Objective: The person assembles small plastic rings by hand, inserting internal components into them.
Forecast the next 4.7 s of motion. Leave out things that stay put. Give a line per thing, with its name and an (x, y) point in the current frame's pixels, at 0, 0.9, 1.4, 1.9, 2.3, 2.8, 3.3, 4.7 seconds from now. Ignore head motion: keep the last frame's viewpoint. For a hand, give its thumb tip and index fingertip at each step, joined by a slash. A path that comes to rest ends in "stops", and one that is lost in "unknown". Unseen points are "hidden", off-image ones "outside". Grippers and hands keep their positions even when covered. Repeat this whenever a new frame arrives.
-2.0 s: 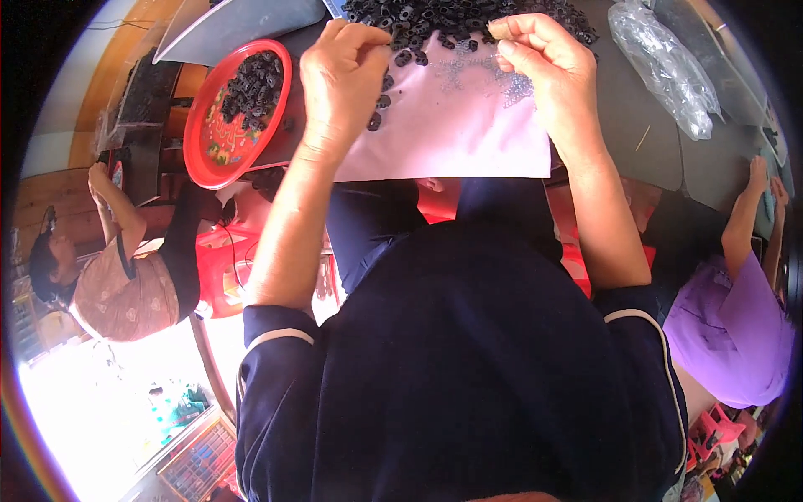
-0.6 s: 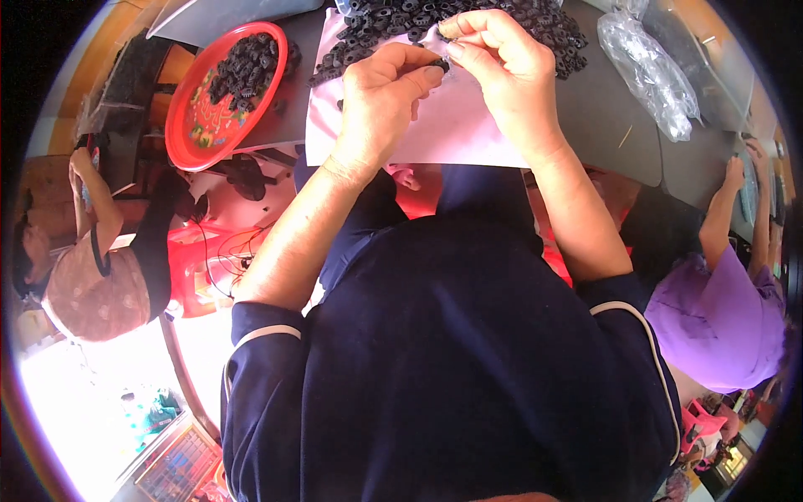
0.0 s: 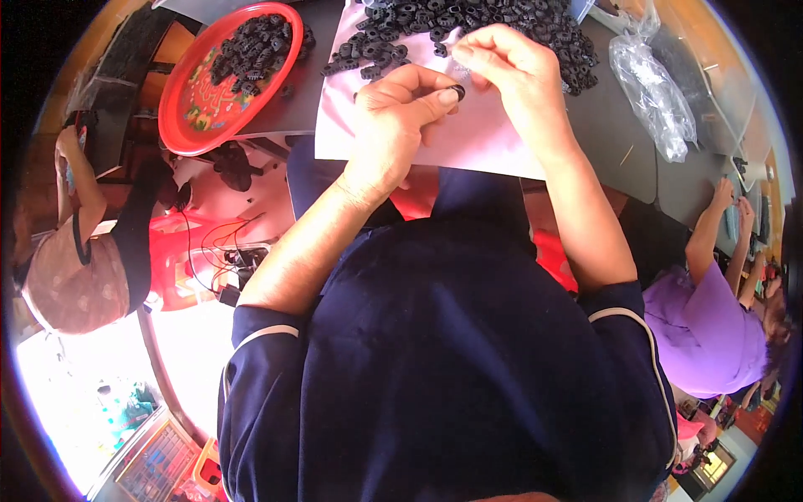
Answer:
black plastic ring: (458, 92) (456, 78) (463, 78) (467, 83) (468, 86) (472, 89) (474, 93) (467, 94)
left hand: (453, 94)/(453, 93) (449, 79)/(452, 80) (453, 76)/(456, 76) (459, 83)/(460, 80) (465, 89)/(463, 84) (462, 95)/(458, 89) stops
right hand: (457, 58)/(458, 51) (474, 37)/(472, 33) (478, 67)/(465, 56) (481, 76)/(471, 63) (483, 82)/(469, 68) (488, 91)/(476, 74) (490, 97)/(478, 86) (477, 111)/(477, 92)

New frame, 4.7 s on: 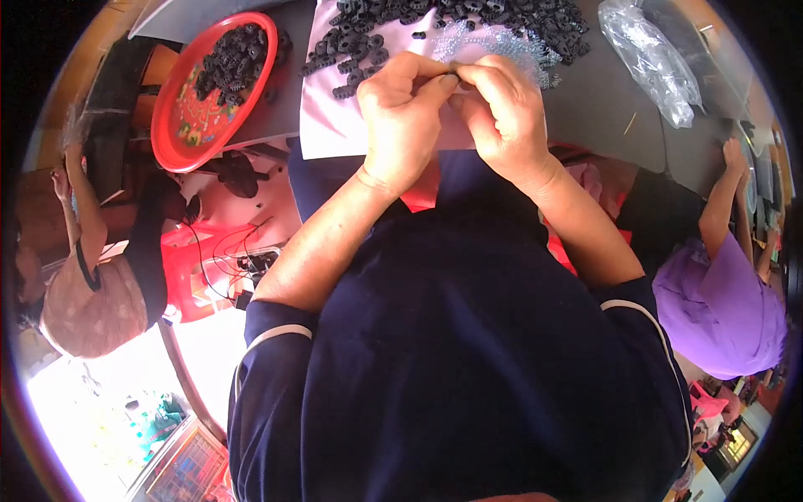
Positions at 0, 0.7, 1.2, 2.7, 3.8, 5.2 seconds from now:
black plastic ring: hidden hidden hidden (475, 44) (436, 71) (432, 82)
left hand: (448, 80)/(445, 74) (428, 75)/(430, 70) (326, 44)/(327, 42) (467, 46)/(465, 54) (440, 86)/(432, 75) (433, 91)/(426, 87)
right hand: (465, 91)/(461, 71) (450, 97)/(451, 65) (451, 61)/(454, 33) (486, 46)/(475, 31) (452, 70)/(455, 60) (430, 33)/(427, 28)

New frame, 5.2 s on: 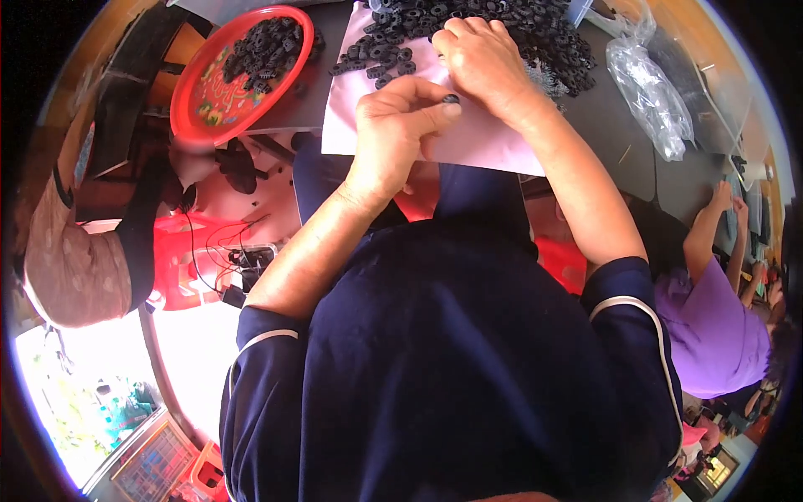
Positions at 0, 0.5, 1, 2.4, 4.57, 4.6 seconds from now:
black plastic ring: (450, 99) (451, 89) (451, 80) (467, 96) (476, 85) (473, 85)
left hand: (451, 107)/(444, 104) (433, 44)/(435, 48) (446, 83)/(448, 76) (463, 104)/(458, 97) (469, 88)/(463, 90) (465, 88)/(462, 92)
right hand: (451, 54)/(449, 49) (437, 124)/(433, 108) (486, 85)/(480, 75) (484, 91)/(471, 78) stops

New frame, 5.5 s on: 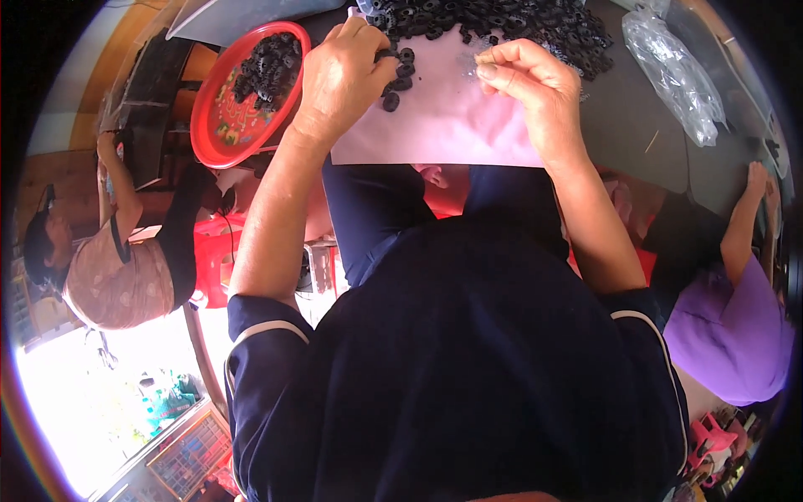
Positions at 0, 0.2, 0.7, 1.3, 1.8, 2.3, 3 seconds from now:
black plastic ring: (384, 55) (446, 98) (457, 95) (471, 92) (466, 88) (464, 102) (462, 102)
tiny metal spring: (474, 68) (476, 60) (482, 72) (474, 83) (477, 83) (470, 93) hidden
left hand: (393, 59)/(385, 47) (445, 102)/(443, 87) (445, 104)/(447, 93) (476, 103)/(466, 89) (478, 102)/(465, 90) (471, 111)/(466, 91) (463, 111)/(459, 102)
right hand: (483, 70)/(483, 66) (486, 66)/(485, 61) (491, 75)/(490, 67) (485, 86)/(491, 76) (484, 85)/(489, 77) (479, 92)/(485, 85) (473, 101)/(477, 93)

